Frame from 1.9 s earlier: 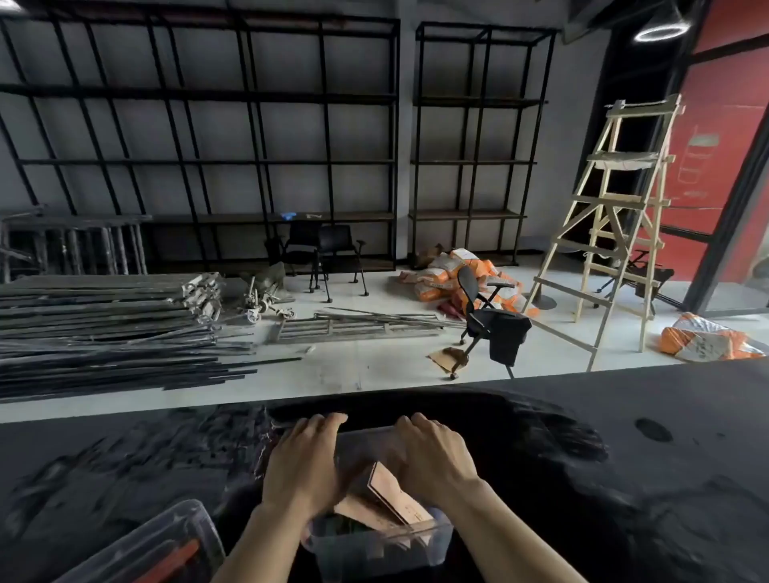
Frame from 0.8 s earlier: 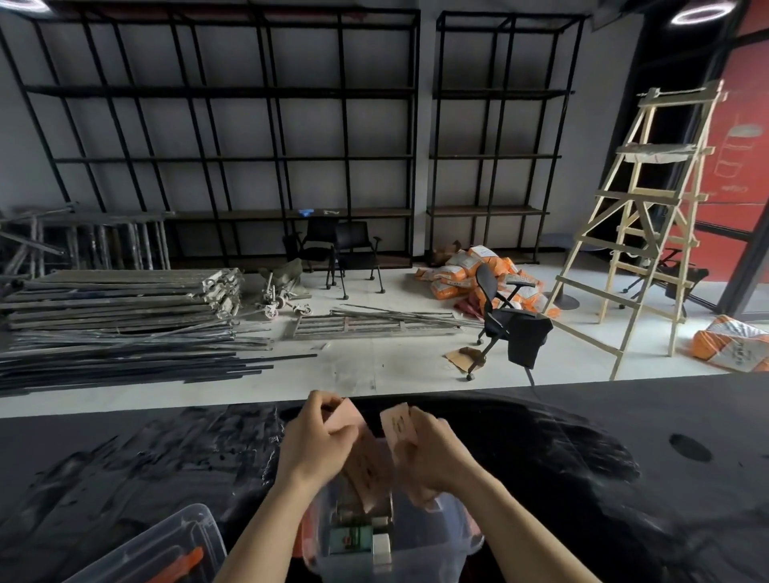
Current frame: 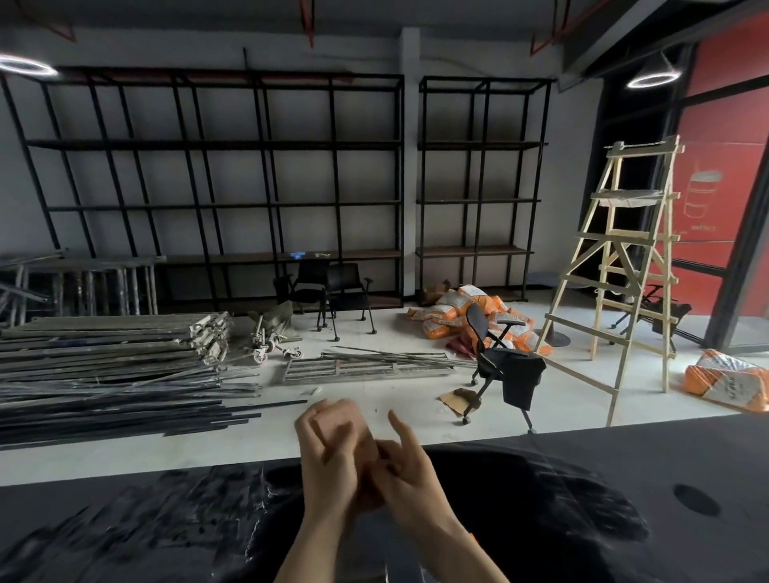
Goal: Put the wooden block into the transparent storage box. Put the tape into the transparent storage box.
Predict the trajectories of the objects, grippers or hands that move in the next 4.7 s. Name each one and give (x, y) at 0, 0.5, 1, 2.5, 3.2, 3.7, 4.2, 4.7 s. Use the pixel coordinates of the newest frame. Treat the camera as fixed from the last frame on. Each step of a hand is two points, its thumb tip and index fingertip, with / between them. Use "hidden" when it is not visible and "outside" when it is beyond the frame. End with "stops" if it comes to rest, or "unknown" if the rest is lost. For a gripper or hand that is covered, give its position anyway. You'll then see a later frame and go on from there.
transparent storage box with orange latches: (383, 553) (383, 553) (383, 553) (383, 553) (383, 553) outside stops
stack of flat wooden blocks: (358, 454) (371, 456) (370, 450) (365, 433) (393, 492) (433, 581) outside outside
left hand: (349, 424)/(331, 403) (336, 408)/(337, 429) (341, 405)/(326, 388) (367, 426)/(369, 428) (382, 482)/(380, 482) (405, 578)/(398, 560) outside/(409, 575) outside
right hand: (370, 467)/(382, 419) (378, 453)/(375, 445) (371, 437)/(382, 421) (382, 432)/(370, 458) (420, 460)/(422, 473) (451, 520)/(445, 512) (500, 548)/(501, 526) outside/(501, 542)

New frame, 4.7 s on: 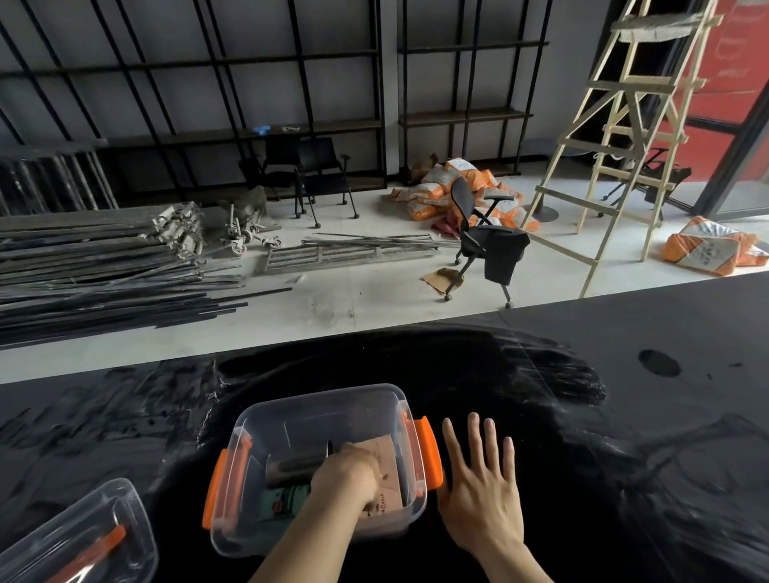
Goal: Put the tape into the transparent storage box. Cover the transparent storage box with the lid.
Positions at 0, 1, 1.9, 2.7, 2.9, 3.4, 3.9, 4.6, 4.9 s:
clear lid with orange handle: (82, 545) (82, 545) (82, 545) (82, 545) (82, 545) (82, 545) (82, 545) (75, 578) (106, 439)
stack of flat wooden blocks: (377, 476) (386, 491) hidden (315, 516) stops
white tape roll: (317, 506) (317, 506) (317, 506) (309, 514) (297, 499) (264, 511) (266, 498) stops
green tape roll: (284, 501) (284, 501) (284, 501) (284, 501) (265, 504) (269, 510) (272, 516) stops
small metal can: (296, 468) (296, 468) (294, 476) (274, 450) stops
left hand: (356, 497)/(353, 476) (382, 485)/(371, 458) (285, 459)/(319, 441) (208, 447)/(211, 413) (197, 445)/(218, 417) (200, 453)/(214, 418) (49, 474)/(95, 466) outside outside
right hand: (436, 461)/(454, 415) (436, 460)/(455, 414) (330, 476)/(331, 486) (294, 499)/(296, 489) (299, 485)/(296, 495) (253, 499)/(256, 501) (119, 448)/(130, 437) (93, 517)/(132, 512) (165, 404)/(157, 427)

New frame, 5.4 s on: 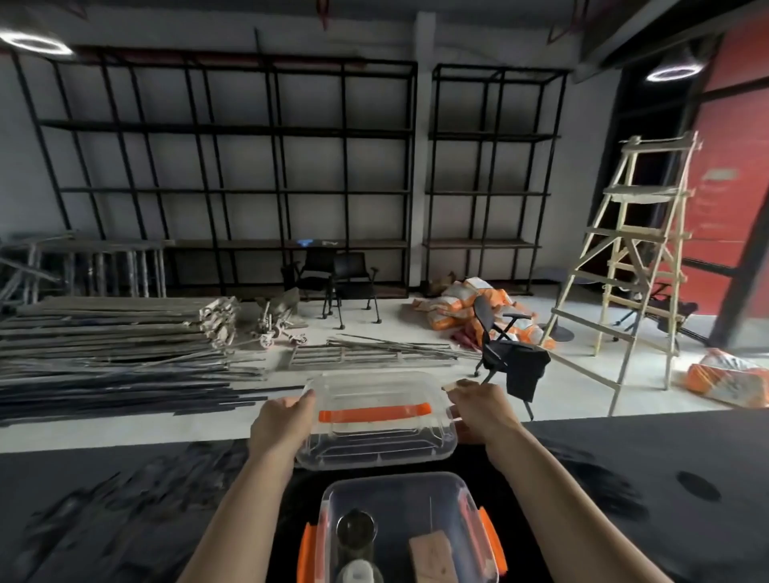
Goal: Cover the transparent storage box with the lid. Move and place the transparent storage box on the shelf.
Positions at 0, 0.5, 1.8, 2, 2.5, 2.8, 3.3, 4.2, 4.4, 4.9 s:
transparent storage box with orange latches: (402, 537) (402, 537) (402, 537) (402, 537) (401, 517) (400, 515) (403, 516) (600, 470) (681, 483) outside
clear lid with orange handle: (376, 418) (399, 402) (399, 523) (397, 496) (397, 486) (396, 487) (398, 487) (588, 428) (673, 436) outside
stack of flat wooden blocks: (433, 559) (433, 559) (433, 559) (433, 559) (431, 518) (431, 518) (434, 519) (653, 501) (746, 530) outside
white tape roll: (357, 572) (357, 572) (357, 572) (357, 572) (363, 527) (365, 526) (365, 527) (551, 459) hidden hidden
green tape roll: outside outside outside outside (364, 556) (366, 555) (366, 557) (548, 488) (617, 496) outside
small metal can: (356, 531) (356, 531) (356, 531) (356, 531) (363, 492) (363, 493) (364, 496) hidden hidden hidden
left hand: (310, 389)/(308, 418) (309, 375)/(321, 383) (346, 502)/(295, 504) (349, 478)/(299, 491) (339, 469)/(328, 478) (337, 467)/(330, 471) (345, 469)/(329, 466) (547, 415)/(511, 401) (617, 415)/(570, 391) outside
right hand: (452, 399)/(446, 404) (476, 373)/(474, 379) (457, 477)/(486, 477) (453, 458)/(481, 472) (458, 460)/(459, 478) (464, 459)/(463, 468) (456, 456)/(460, 457) (650, 426)/(680, 418) (765, 450)/outside outside

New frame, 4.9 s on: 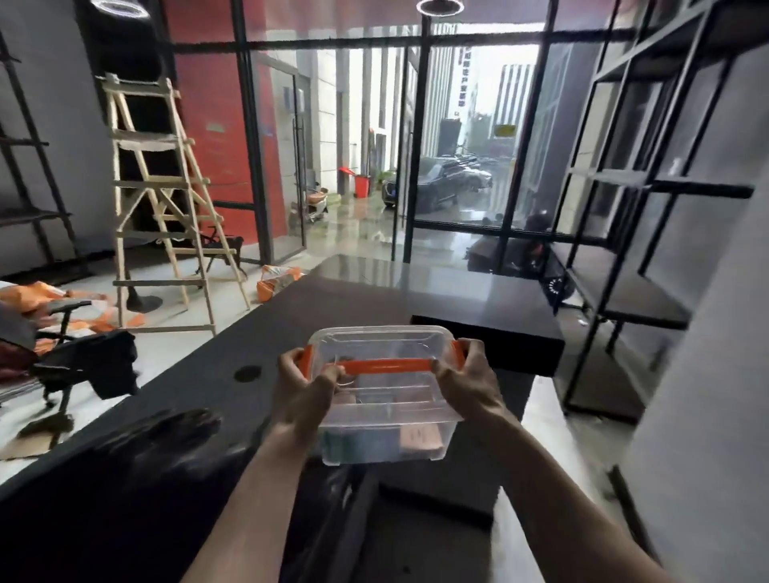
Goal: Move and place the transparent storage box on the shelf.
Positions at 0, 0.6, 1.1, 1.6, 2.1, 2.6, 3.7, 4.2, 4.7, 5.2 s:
transparent storage box with orange latches: (383, 408) (642, 553) (711, 538) (648, 400) (630, 342) (601, 298) (542, 241) (572, 241) (620, 265) (614, 276)
clear lid with orange handle: (382, 369) (647, 515) (719, 507) (654, 379) (635, 326) (601, 287) (541, 235) (575, 233) (623, 252) (618, 266)
stack of flat wooden blocks: (419, 428) outside (749, 575) (673, 421) (647, 358) (613, 308) (549, 246) (578, 247) (595, 262) (615, 278)
green tape roll: (344, 441) (612, 582) (680, 557) (626, 408) (613, 347) (592, 301) (537, 242) (563, 243) (609, 268) (604, 277)
small metal can: hidden (622, 526) (693, 506) (634, 375) (619, 323) (594, 283) (537, 231) (580, 242) (623, 254) (617, 266)
left hand: (341, 363)/(307, 352) (607, 500)/(561, 468) (690, 488)/(636, 461) (636, 367)/(603, 356) (622, 318)/(598, 312) (592, 280)/(573, 278) (535, 231)/(525, 231) (568, 230)/(564, 230) (619, 248)/(621, 251) (614, 261)/(616, 263)
right hand: (431, 355)/(451, 343) (713, 523)/(734, 506) outside (692, 381)/(708, 376) (662, 327)/(672, 325) (620, 284)/(626, 284) (552, 233)/(557, 233) (586, 232)/(592, 233) (630, 252)/(631, 255) (624, 267)/(628, 270)

